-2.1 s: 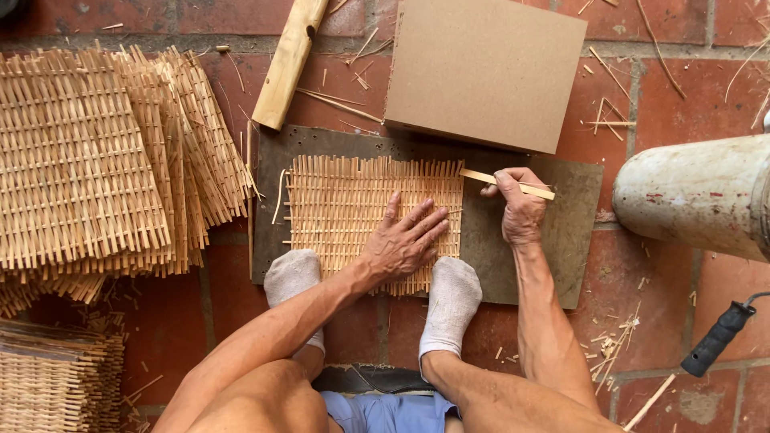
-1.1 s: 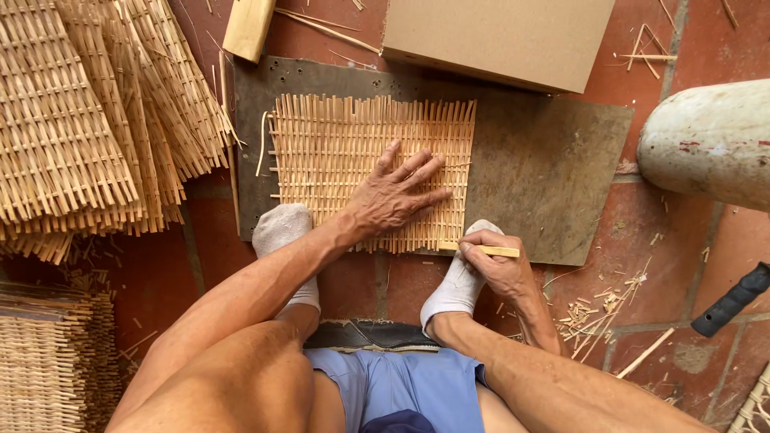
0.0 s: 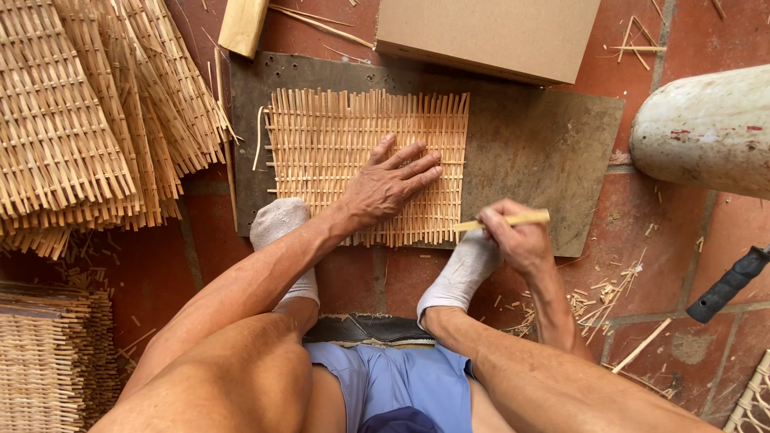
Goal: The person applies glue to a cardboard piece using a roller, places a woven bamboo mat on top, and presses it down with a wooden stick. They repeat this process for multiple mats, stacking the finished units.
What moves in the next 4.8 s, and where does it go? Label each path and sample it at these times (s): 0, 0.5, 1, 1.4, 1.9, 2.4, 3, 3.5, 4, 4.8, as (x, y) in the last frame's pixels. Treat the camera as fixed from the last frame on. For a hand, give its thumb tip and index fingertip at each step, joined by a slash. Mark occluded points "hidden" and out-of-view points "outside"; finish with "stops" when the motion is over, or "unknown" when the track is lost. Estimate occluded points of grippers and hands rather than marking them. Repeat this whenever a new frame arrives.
small flat bamboo stick: (502, 221) (450, 182) (440, 178) (449, 173) (443, 217) (451, 203) (447, 211) (406, 214) (462, 203) (444, 225)
left hand: (423, 186)/(444, 166) (402, 165)/(408, 155) (354, 199)/(351, 155) (334, 203)/(336, 168) (337, 216)/(337, 170) (340, 216)/(338, 169) (341, 212)/(340, 168) (317, 193)/(319, 168) (313, 199)/(314, 170) (302, 193)/(302, 173)
right hand: (485, 213)/(479, 223) (442, 174)/(448, 192) (429, 167)/(439, 185) (430, 174)/(435, 192) (427, 212)/(428, 219) (437, 196)/(434, 205) (434, 201)/(431, 207) (392, 214)/(394, 216) (441, 198)/(440, 206) (430, 219)/(432, 223)

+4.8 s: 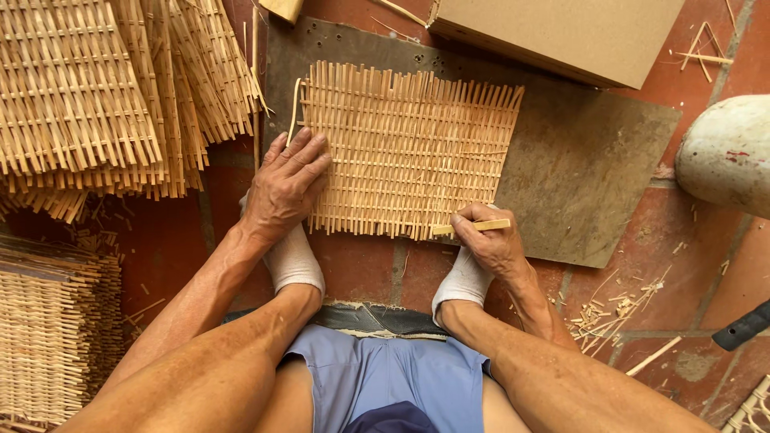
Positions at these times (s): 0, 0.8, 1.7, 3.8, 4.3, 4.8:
small flat bamboo stick: (470, 226) (504, 239) (536, 267) stops
glue roller with black handle: (756, 321) (756, 321) (756, 321) outside outside outside
left hand: (325, 178)/(328, 156) (373, 197)/(385, 171) (293, 193)/(292, 181) unknown
right hand: (457, 218)/(457, 222) (489, 228)/(490, 228) (582, 261)/(593, 263) outside outside outside

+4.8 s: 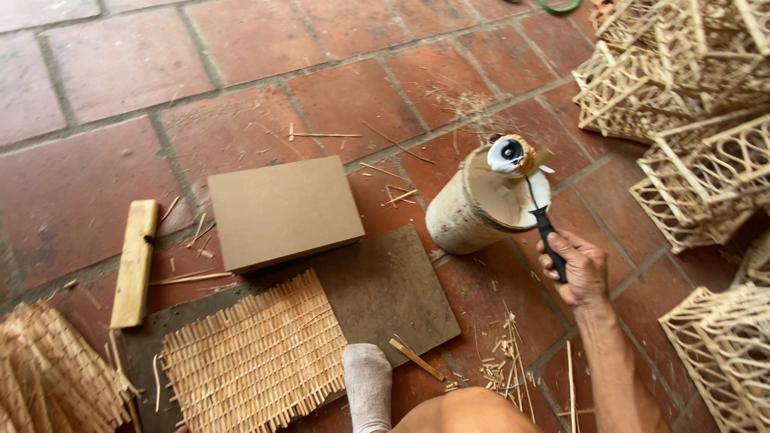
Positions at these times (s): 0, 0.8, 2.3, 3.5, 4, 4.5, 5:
glue roller with black handle: (534, 202) (324, 185) (380, 180) (337, 151) (361, 180) (282, 165) (348, 153)
right hand: (553, 237)/(544, 231) (356, 188)/(352, 180) (402, 186)/(406, 178) (364, 160)/(367, 152) (390, 193)/(393, 181) (315, 167)/(315, 163) (374, 153)/(381, 143)

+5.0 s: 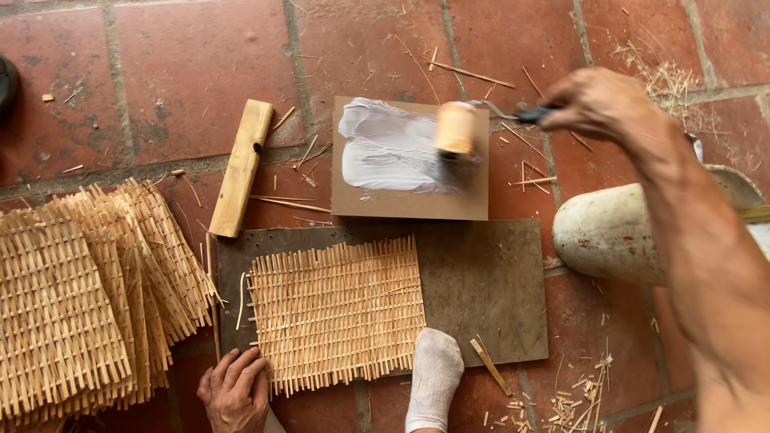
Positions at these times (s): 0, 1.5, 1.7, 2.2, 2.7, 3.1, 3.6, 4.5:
glue roller with black handle: (502, 115) (505, 216) (516, 260) (373, 169) (445, 193) (450, 184) (452, 158) (393, 93)
right hand: (539, 127)/(548, 115) (506, 263)/(507, 249) (518, 309)/(524, 288) (379, 212)/(386, 207) (471, 242)/(472, 229) (497, 196)/(493, 182) (494, 171)/(491, 154) (441, 104)/(445, 100)

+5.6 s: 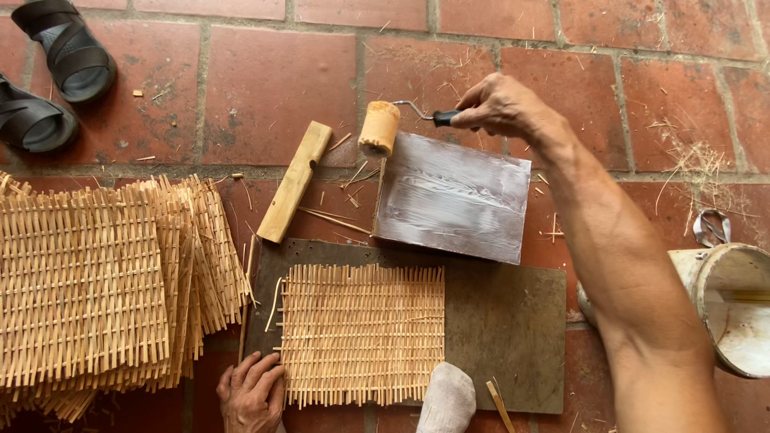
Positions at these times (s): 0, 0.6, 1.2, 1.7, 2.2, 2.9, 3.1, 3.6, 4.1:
glue roller with black handle: (421, 115) (632, 187) (535, 236) (529, 288) (500, 231) (445, 261) (427, 175) (391, 223) (386, 304)
right hand: (459, 120)/(465, 121) (675, 205)/(680, 204) (528, 272)/(528, 260) (518, 331)/(522, 316) (487, 266)/(489, 258) (444, 294)/(450, 281) (424, 210)/(427, 208) (395, 257)/(400, 256) (397, 342)/(402, 324)

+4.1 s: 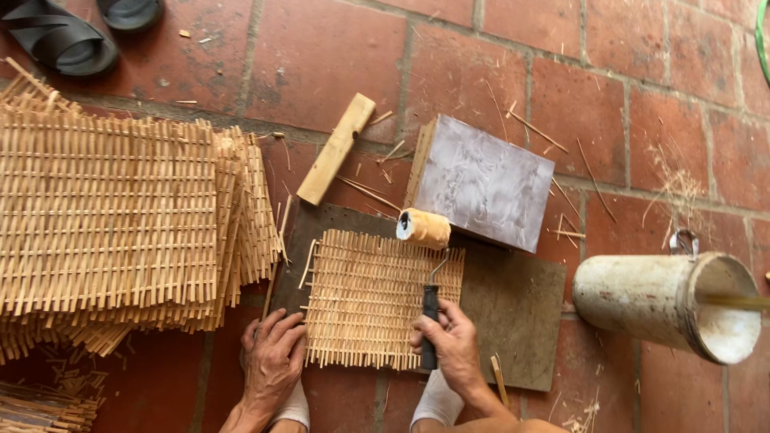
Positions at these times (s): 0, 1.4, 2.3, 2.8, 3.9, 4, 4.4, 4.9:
woven bamboo mat: (384, 300) (384, 300) (385, 300) (423, 328) (469, 198) (469, 199) (461, 198) (442, 221)
glue roller with black handle: (432, 274) (707, 373) (707, 395) stops
brown cardboard sheet: (484, 183) (484, 183) (484, 183) (484, 183) hidden hidden (456, 199) (431, 222)
left hand: (303, 340)/(303, 331) (292, 332)/(293, 321) (296, 284)/(286, 275) (273, 253)/(295, 250) (387, 168)/(380, 156) (386, 168)/(380, 157) (379, 171)/(371, 159) (359, 191)/(358, 187)
right hand: (422, 314)/(423, 300) (674, 406)/(683, 400) (446, 301)/(449, 292) (518, 330)/(511, 316) (512, 228)/(511, 223) (512, 229)/(510, 224) (509, 230)/(507, 227) (493, 262)/(493, 263)

